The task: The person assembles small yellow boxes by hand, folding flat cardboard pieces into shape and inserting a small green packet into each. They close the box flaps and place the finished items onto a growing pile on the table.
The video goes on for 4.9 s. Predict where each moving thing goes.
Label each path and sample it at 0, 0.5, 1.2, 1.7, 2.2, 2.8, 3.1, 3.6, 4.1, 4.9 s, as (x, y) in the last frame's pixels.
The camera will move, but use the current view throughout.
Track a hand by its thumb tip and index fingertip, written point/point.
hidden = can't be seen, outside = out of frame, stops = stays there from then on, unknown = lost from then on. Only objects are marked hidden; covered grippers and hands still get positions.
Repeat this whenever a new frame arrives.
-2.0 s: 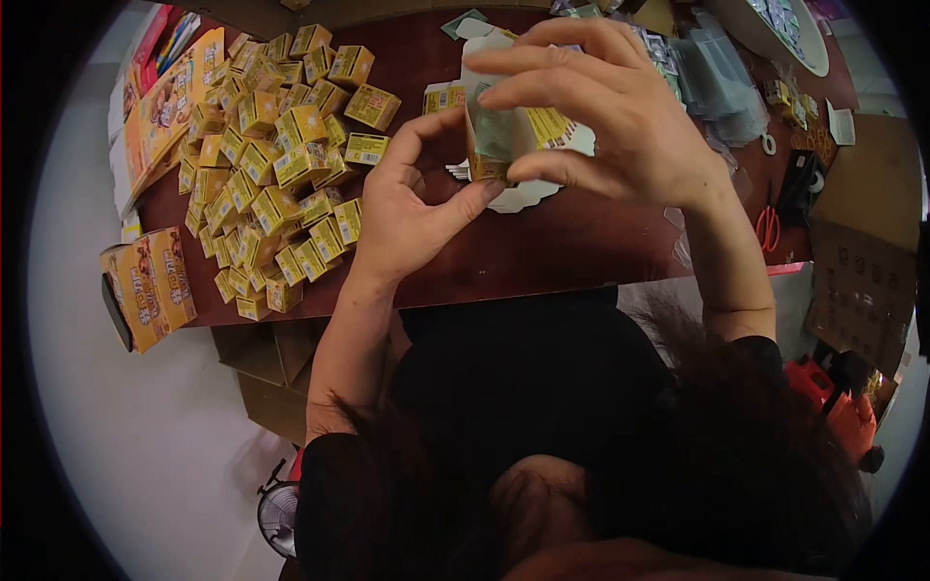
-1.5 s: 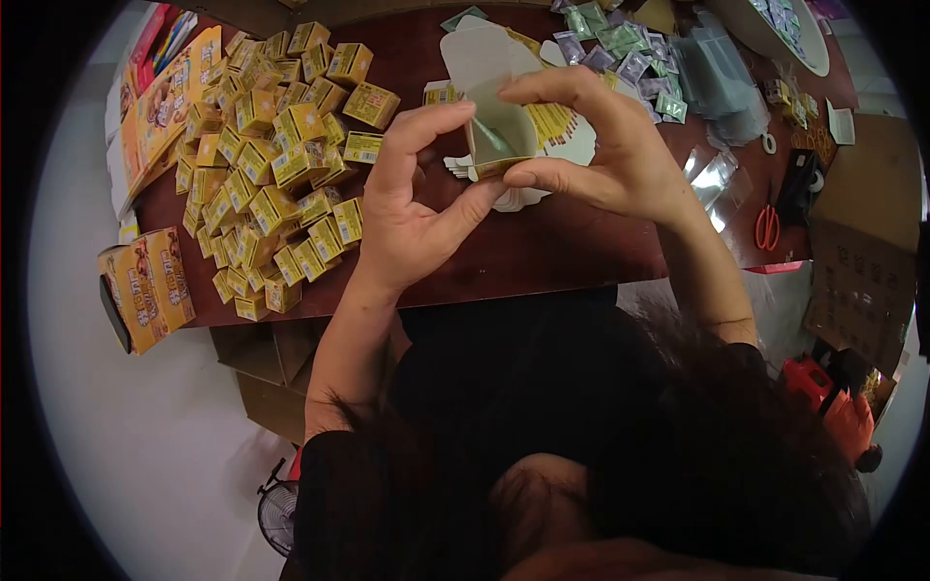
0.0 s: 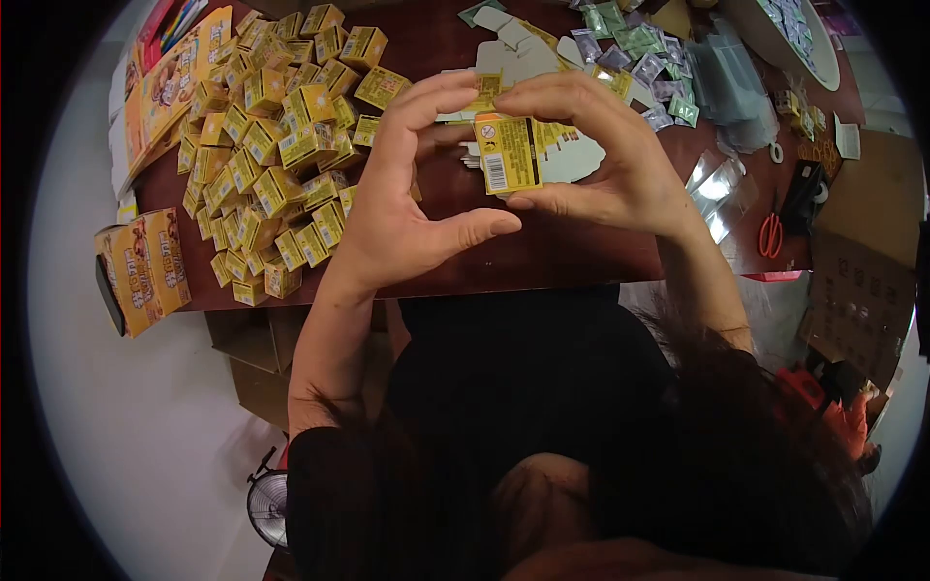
small yellow box: (507, 153) (416, 35) (407, 55) stops
small yellow box: (477, 94) (477, 94) (486, 126) (510, 151) (476, 131) (486, 126) (499, 121) (499, 178) (503, 169) (491, 148)
left hand: (508, 189)/(476, 103) (424, 62)/(395, 21) (414, 126)/(476, 88) (537, 208)/(473, 80) (479, 124)/(436, 69) (478, 127)/(443, 50) (504, 139)/(437, 61) (494, 192)/(479, 148) (502, 184)/(465, 119) (503, 165)/(487, 98)
right hand: (522, 201)/(502, 109) (520, 109)/(545, 30) (504, 182)/(497, 73) (513, 222)/(508, 69) (500, 201)/(521, 77) (483, 196)/(490, 72) (507, 164)/(513, 62) (517, 197)/(508, 134) (505, 150)/(509, 127) (648, 120)/(666, 90)

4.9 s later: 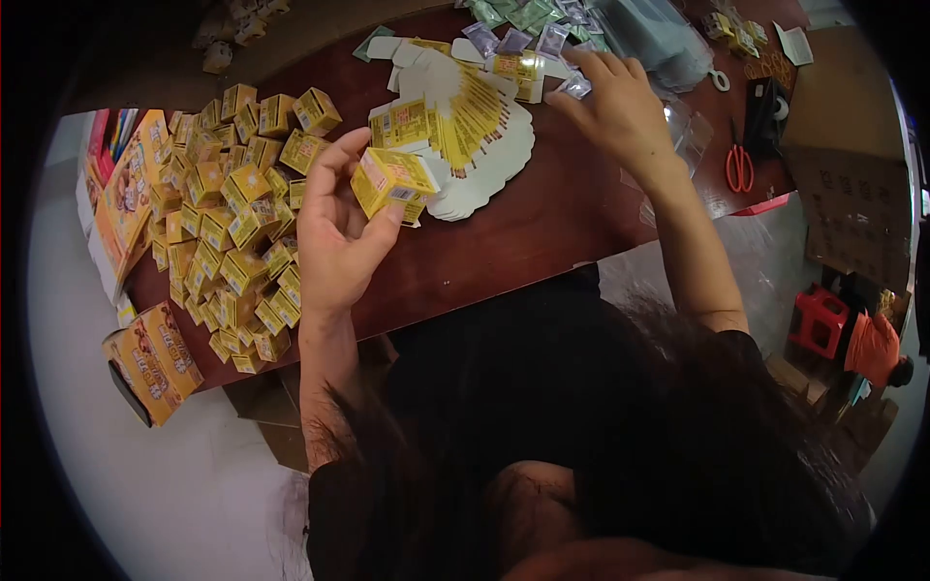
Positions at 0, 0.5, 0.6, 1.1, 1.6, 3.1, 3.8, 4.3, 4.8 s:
small yellow box: (392, 183) (415, 145) (426, 150) (404, 163) (411, 184) (382, 172) (373, 201) (331, 183) (308, 188)
small purple packet: (575, 87) (471, 101) (429, 119) (395, 155) (407, 172) hidden hidden hidden hidden
left hand: (401, 198)/(370, 140) (427, 177)/(390, 126) (436, 183)/(399, 129) (426, 201)/(375, 138) (436, 216)/(392, 155) (412, 200)/(341, 132) (394, 226)/(351, 171) (335, 204)/(310, 165) (338, 180)/(291, 145)
right hand: (558, 93)/(568, 56) (498, 119)/(499, 105) (463, 134)/(461, 120) (442, 179)/(418, 107) (439, 205)/(415, 163) (379, 163)/(370, 143) (420, 235)/(363, 160) (422, 118)/(439, 37) (418, 143)/(382, 72)

